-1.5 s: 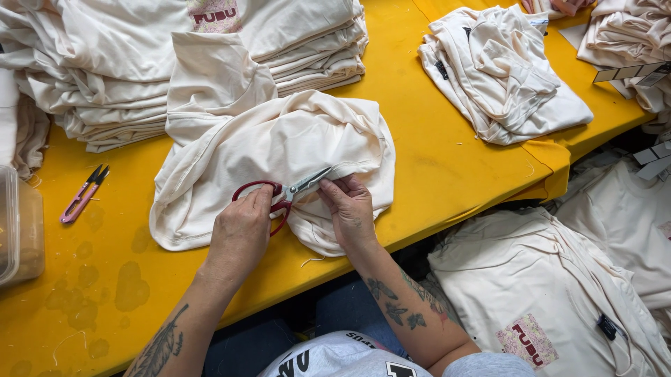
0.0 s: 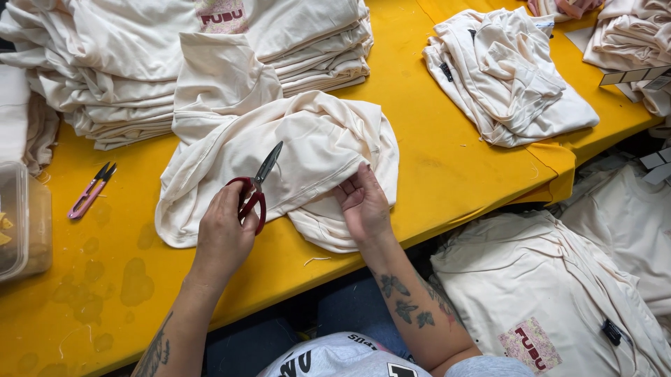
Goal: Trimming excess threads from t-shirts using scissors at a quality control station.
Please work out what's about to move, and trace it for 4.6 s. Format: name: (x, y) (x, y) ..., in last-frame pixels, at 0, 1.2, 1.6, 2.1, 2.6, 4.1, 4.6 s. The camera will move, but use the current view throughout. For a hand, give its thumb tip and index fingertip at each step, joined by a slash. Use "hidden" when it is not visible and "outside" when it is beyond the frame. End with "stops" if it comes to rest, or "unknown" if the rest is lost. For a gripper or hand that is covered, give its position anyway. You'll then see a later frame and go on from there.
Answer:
red-handled scissors: (256, 183) (294, 177) (286, 181) (290, 192) (290, 195) (292, 190) (297, 188)
left hand: (249, 209)/(249, 183) (296, 203)/(290, 181) (287, 204)/(282, 183) (278, 221)/(282, 189) (272, 217)/(280, 186) (269, 210)/(281, 184) (276, 206)/(287, 180)
right hand: (361, 162)/(354, 157) (360, 151)/(362, 150) (376, 155)/(367, 150) (334, 182)/(341, 168) (333, 184)/(343, 168) (333, 184)/(337, 175) (346, 175)/(350, 163)

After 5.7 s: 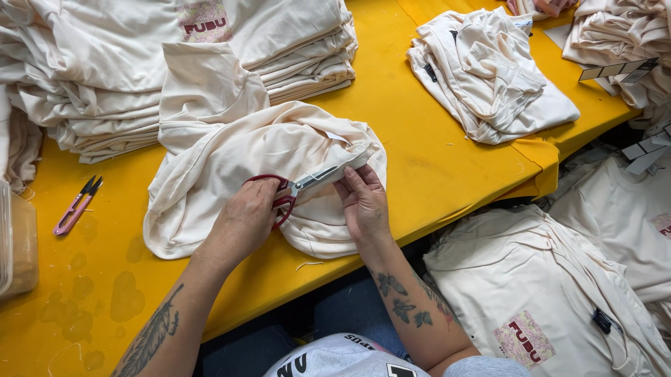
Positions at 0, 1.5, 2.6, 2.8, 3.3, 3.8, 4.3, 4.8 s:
red-handled scissors: (292, 188) (302, 180) (300, 182) (300, 181) (250, 170) (62, 270) stops
cream t-shirt: (269, 156) (266, 155) (264, 156) (264, 155) (266, 159) (270, 170) stops
left hand: (268, 210)/(277, 184) (279, 201)/(287, 175) (279, 206)/(287, 178) (280, 206)/(288, 177) (233, 203)/(231, 174) (66, 273)/(34, 266) (128, 233)/(129, 227) (92, 175)/(153, 190)
right hand: (348, 168)/(352, 155) (340, 169)/(347, 153) (331, 174)/(338, 159) (329, 176)/(337, 161) (362, 157)/(371, 140) (392, 176)/(393, 166) (328, 200)/(329, 188) (350, 180)/(337, 172)

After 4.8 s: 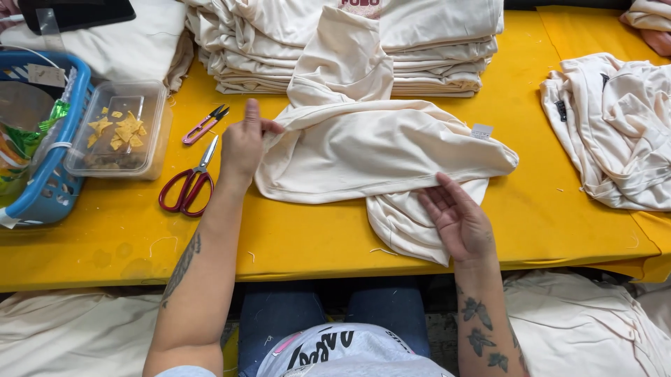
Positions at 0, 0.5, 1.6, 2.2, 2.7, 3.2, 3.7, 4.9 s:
red-handled scissors: (199, 172) (199, 172) (199, 172) (205, 170) (250, 172) (273, 172) stops
cream t-shirt: (380, 149) (391, 142) stops
left hand: (249, 101)/(281, 132) (218, 153)/(246, 136) (236, 188)/(265, 165) (205, 194)/(190, 182) (246, 194)/(247, 171) (250, 191)/(266, 159) (254, 191)/(269, 160) (248, 190)/(263, 164)
right hand: (457, 187)/(444, 175) (544, 165)/(532, 154) (332, 171)/(326, 161) (314, 171)/(332, 155) (306, 172)/(318, 158) (310, 171)/(322, 157) (312, 170)/(319, 157) (323, 166)/(329, 155)

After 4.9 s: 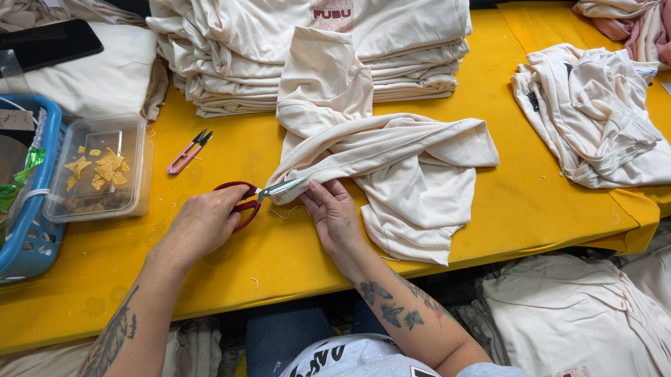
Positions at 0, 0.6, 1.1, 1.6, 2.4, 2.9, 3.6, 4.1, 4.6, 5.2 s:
red-handled scissors: (259, 195) (265, 188) (268, 191) (269, 189) (279, 186) (278, 186) (290, 179) (289, 180) (297, 176) (301, 176)
left hand: (236, 215)/(248, 187) (245, 209)/(259, 175) (244, 209)/(257, 181) (245, 208)/(257, 177) (253, 205)/(266, 177) (254, 205)/(267, 177) (267, 199)/(281, 170) (265, 201)/(275, 174) (273, 197)/(287, 166) (275, 196)/(288, 168)
right hand: (309, 182)/(314, 171) (304, 189)/(309, 176) (301, 189)/(307, 175) (320, 176)/(325, 167) (313, 183)/(318, 173) (335, 172)/(341, 162) (327, 179)/(333, 168) (339, 171)/(343, 162) stops

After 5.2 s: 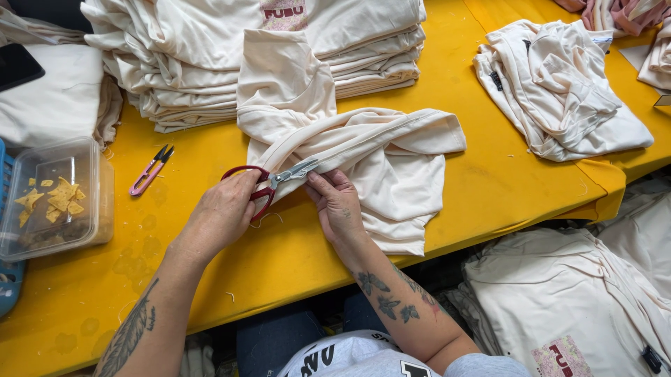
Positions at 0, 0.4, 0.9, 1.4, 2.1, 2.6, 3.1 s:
red-handled scissors: (270, 181) (261, 181) (269, 181) (284, 178) (286, 178) (290, 175) (294, 173)
left hand: (249, 204)/(259, 175) (242, 204)/(249, 175) (250, 208)/(257, 170) (265, 201)/(275, 165) (265, 201)/(273, 174) (268, 195)/(278, 163) (273, 197)/(282, 169)
right hand: (309, 176)/(315, 166) (311, 171)/(318, 160) (328, 163)/(333, 155) (324, 170)/(330, 160) (329, 164)/(333, 157) stops

